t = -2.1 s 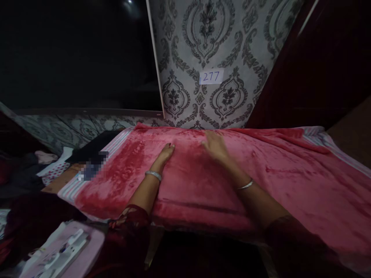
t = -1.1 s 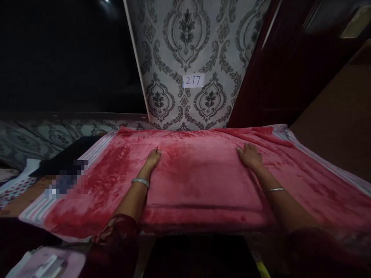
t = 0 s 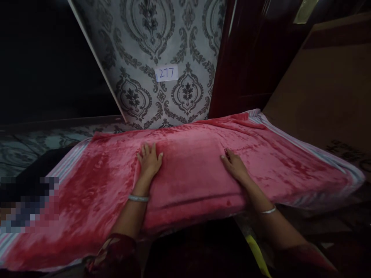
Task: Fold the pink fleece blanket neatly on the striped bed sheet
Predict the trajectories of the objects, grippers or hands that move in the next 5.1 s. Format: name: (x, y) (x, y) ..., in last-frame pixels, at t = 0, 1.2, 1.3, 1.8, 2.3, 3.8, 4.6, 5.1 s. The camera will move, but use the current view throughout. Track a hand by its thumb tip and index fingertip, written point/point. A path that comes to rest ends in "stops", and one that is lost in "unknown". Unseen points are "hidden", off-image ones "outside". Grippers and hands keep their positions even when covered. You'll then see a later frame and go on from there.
small folded pink fleece blanket: (188, 168) (177, 134) (175, 114) (181, 160) (182, 169) (180, 164) stops
left hand: (159, 153)/(152, 144) (133, 117)/(131, 114) (127, 107)/(120, 98) (136, 170)/(133, 165) (136, 175)/(136, 171) (164, 144)/(163, 137) (168, 142)/(165, 138) (166, 139)/(164, 137)
right hand: (220, 155)/(222, 148) (213, 115)/(213, 113) (218, 104)/(217, 98) (223, 159)/(222, 154) (229, 162)/(222, 165) (194, 139)/(194, 131) (187, 139)/(189, 137) (198, 138)/(202, 135)

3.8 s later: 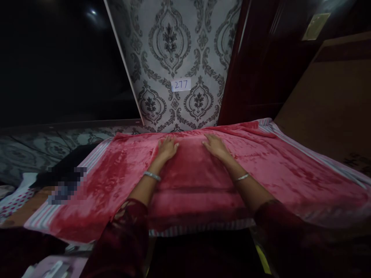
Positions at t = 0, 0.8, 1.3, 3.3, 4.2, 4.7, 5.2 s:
small folded pink fleece blanket: (191, 164) (191, 164) (191, 164) (192, 172) (193, 175) stops
left hand: (176, 145)/(175, 139) (179, 144)/(177, 140) (177, 142)/(175, 139) (157, 176)/(155, 172) (188, 184)/(184, 170) (160, 185)/(158, 175) (152, 202)/(154, 185)
right hand: (203, 142)/(204, 136) (197, 142)/(198, 141) (207, 142)/(211, 139) (231, 171)/(230, 166) (201, 185)/(201, 172) (226, 186)/(225, 173) (233, 201)/(232, 181)

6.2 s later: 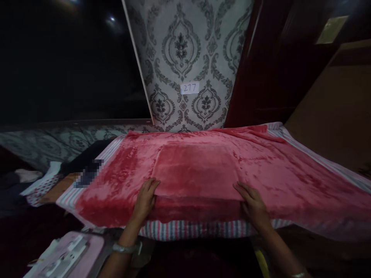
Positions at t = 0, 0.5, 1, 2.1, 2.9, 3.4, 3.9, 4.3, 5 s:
small folded pink fleece blanket: (196, 169) (196, 169) (196, 169) (196, 170) (197, 154) (194, 173) (195, 173) (192, 173) (193, 176)
left hand: (151, 193)/(160, 182) (155, 199)/(159, 180) (152, 201)/(160, 185) (152, 195)/(157, 181) (145, 122)/(145, 121) unknown

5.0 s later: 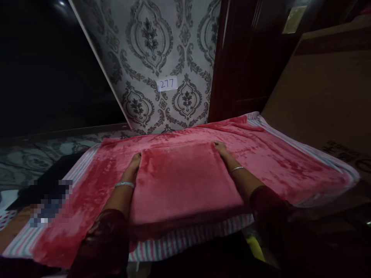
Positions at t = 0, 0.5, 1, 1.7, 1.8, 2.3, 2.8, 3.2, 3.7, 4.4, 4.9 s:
left hand: (149, 154)/(147, 156) (144, 161)/(142, 163) (147, 167)/(144, 170) (143, 182)/(139, 186) (142, 186)/(138, 187) (136, 192)/(136, 189) (159, 159)/(155, 151) (159, 156)/(156, 153) (159, 156)/(156, 152) (173, 176)/(168, 165) (174, 175)/(169, 165)
right hand: (210, 145)/(209, 146) (216, 147)/(215, 148) (214, 152)/(218, 157) (223, 170)/(224, 174) (225, 176)/(226, 178) (233, 181)/(230, 177) (194, 154)/(194, 146) (192, 151)/(195, 151) (194, 150)/(195, 149) (184, 160)/(180, 153) (192, 151)/(190, 146)

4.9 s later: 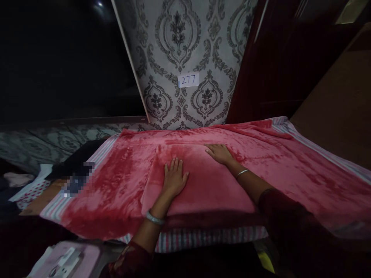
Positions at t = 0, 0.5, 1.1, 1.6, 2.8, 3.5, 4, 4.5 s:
small folded pink fleece blanket: (197, 176) (197, 176) (197, 176) (197, 176) (197, 176) (197, 176) (189, 173) (191, 178)
left hand: (185, 171)/(181, 161) (175, 193)/(167, 178) (175, 195)/(167, 179) (176, 195)/(167, 179) (180, 169)/(177, 157) (178, 152)/(176, 146) (163, 148)/(157, 149) (165, 151)/(165, 153)
right hand: (206, 150)/(204, 145) (166, 179)/(157, 173) (176, 151)/(173, 147) (155, 171)/(149, 166) (208, 154)/(208, 145) (212, 151)/(214, 145) (222, 150)/(229, 144) (225, 152)/(224, 154)

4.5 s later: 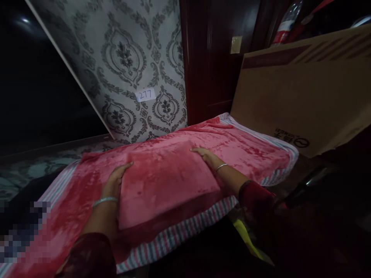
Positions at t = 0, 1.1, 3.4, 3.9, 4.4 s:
small folded pink fleece blanket: (165, 181) (171, 178) outside hidden outside
left hand: (136, 165)/(137, 167) (123, 197)/(127, 190) (362, 97)/(356, 102) outside outside
right hand: (189, 151)/(190, 153) (221, 176)/(216, 169) unknown

